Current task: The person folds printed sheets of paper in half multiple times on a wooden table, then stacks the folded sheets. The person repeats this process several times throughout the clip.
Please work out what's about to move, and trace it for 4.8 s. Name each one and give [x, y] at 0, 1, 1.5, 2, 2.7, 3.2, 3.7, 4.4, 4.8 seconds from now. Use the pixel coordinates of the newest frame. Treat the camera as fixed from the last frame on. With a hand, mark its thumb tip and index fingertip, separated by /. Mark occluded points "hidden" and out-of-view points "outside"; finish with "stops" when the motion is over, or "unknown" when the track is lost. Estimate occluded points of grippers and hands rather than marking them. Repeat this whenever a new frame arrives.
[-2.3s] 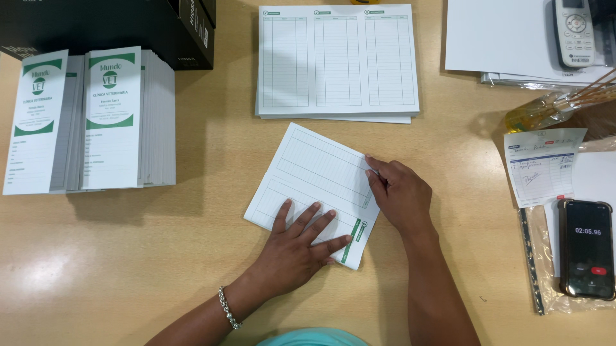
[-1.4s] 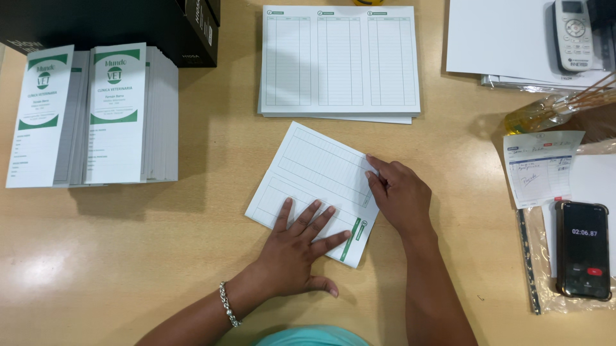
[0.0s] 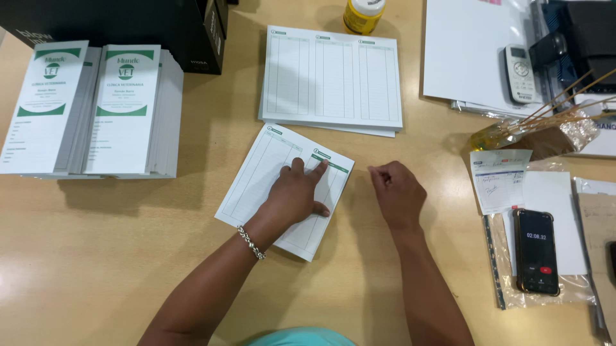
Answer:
green and white printed brochure sheet: [285, 190] [285, 192] [284, 192] [319, 216] [330, 222] [305, 230] [276, 248] [307, 198] [309, 197]
left hand: [326, 207]/[323, 163] [324, 201]/[322, 164] [324, 201]/[321, 165] [326, 285]/[326, 269] [319, 262]/[319, 212] [272, 206]/[263, 185] [289, 212]/[300, 208] [325, 221]/[311, 168] [325, 217]/[312, 167]
right hand: [373, 169]/[380, 173] [336, 222]/[338, 222] [316, 259]/[323, 260] [345, 228]/[366, 215] [357, 213]/[360, 208] [302, 245]/[301, 218] [302, 237]/[312, 199] [329, 230]/[334, 212] [335, 181]/[336, 168]

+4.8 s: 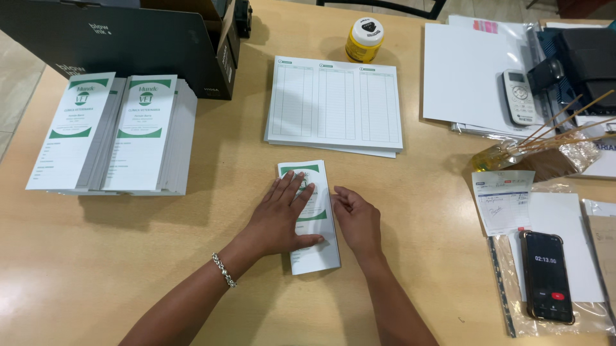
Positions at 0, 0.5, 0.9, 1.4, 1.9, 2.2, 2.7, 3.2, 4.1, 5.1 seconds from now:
left hand: [324, 238]/[312, 188] [323, 238]/[314, 187] [322, 239]/[315, 187] [320, 240]/[314, 188] [321, 243]/[316, 189] [321, 241]/[316, 188] [323, 243]/[316, 188] [325, 239]/[315, 187] [325, 246]/[327, 220] [317, 241]/[324, 221]
right hand: [335, 203]/[336, 189] [335, 201]/[334, 192] [335, 201]/[334, 193] [335, 201]/[333, 194] [333, 179]/[334, 173] [332, 177]/[332, 171] [332, 179]/[331, 172] [331, 187]/[330, 179] [338, 229]/[344, 228] [347, 221]/[353, 228]

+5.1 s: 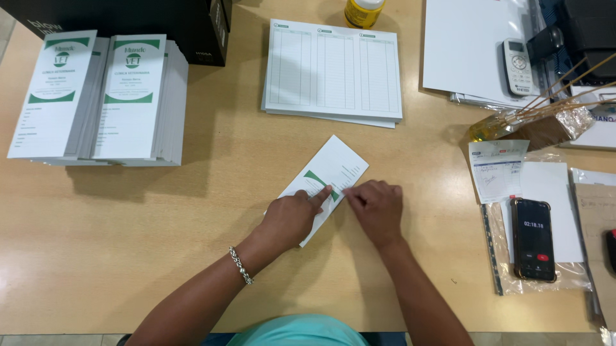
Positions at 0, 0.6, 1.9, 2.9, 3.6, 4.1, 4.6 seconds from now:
green and white printed brochure sheet: [318, 189] [320, 190] [267, 179] [129, 109] [128, 97] stops
left hand: [318, 208]/[324, 189] [315, 208]/[325, 188] [273, 235]/[278, 193] [166, 160]/[140, 122] [161, 145]/[148, 116] [240, 141]/[220, 110] [361, 114]/[356, 94]
right hand: [347, 189]/[353, 195] [330, 221]/[333, 220] [295, 193]/[281, 191] [296, 205]/[286, 205] [292, 202]/[286, 201] [354, 149]/[351, 147] [404, 131]/[401, 116]

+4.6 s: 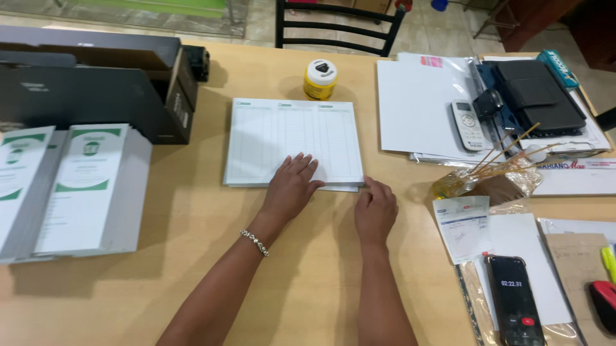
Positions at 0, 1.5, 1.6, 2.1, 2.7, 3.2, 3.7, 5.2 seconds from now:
green and white printed brochure sheet: [294, 141] [299, 141] [291, 140] [288, 230] [275, 271] [268, 273] stops
left hand: [324, 182]/[318, 162] [299, 161]/[305, 160] [280, 161]/[288, 159] [232, 249]/[240, 246] outside outside/[297, 332] [282, 343]/[292, 321] [282, 345]/[291, 322]
right hand: [369, 195]/[365, 180] [356, 186]/[375, 160] [353, 179]/[382, 158] [346, 279]/[348, 285] [322, 333]/[320, 296] [326, 251]/[322, 238] [318, 247]/[314, 235] [318, 247]/[314, 235]

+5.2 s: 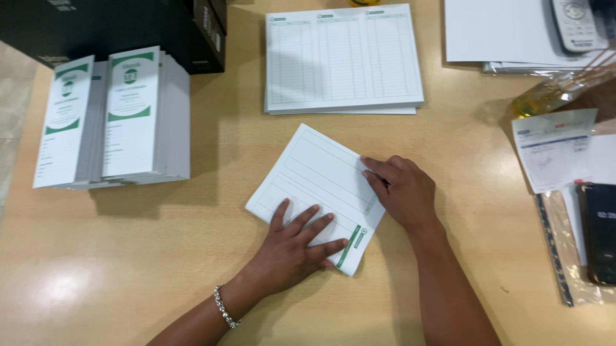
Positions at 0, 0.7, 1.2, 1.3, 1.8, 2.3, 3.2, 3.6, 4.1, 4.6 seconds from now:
green and white printed brochure sheet: [318, 197] [318, 199] [318, 197] [317, 197] [316, 196] [298, 192] [300, 185] stops
left hand: [336, 264]/[344, 244] [334, 262]/[342, 243] [332, 262]/[343, 241] [332, 263]/[343, 241] [329, 282]/[342, 241] [351, 202]/[347, 178] [342, 204]/[344, 158] [342, 205]/[342, 160] [342, 199]/[342, 159] [340, 186]/[342, 161]
right hand: [369, 173]/[365, 161] [369, 174]/[364, 161] [368, 174]/[364, 161] [369, 173]/[363, 161] [368, 173]/[364, 161] [400, 168]/[395, 163] [357, 192]/[364, 194] [378, 155]/[385, 160] [368, 167]/[373, 167] [334, 248]/[342, 251]

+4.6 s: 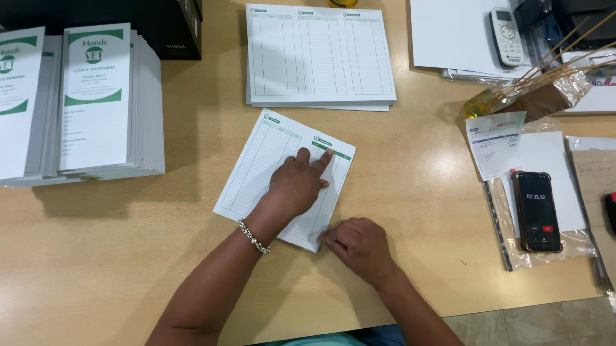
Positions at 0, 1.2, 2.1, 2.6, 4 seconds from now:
green and white printed brochure sheet: [285, 180] [307, 189] [306, 224] [291, 236] [307, 195]
left hand: [326, 178]/[326, 154] [327, 251]/[328, 235] [315, 254]/[306, 201] [286, 209]/[286, 203] [328, 203]/[316, 157]
right hand: [322, 238]/[329, 241] [361, 211]/[368, 202] [334, 262]/[317, 196] [271, 298]/[284, 224] [331, 165]/[331, 156]

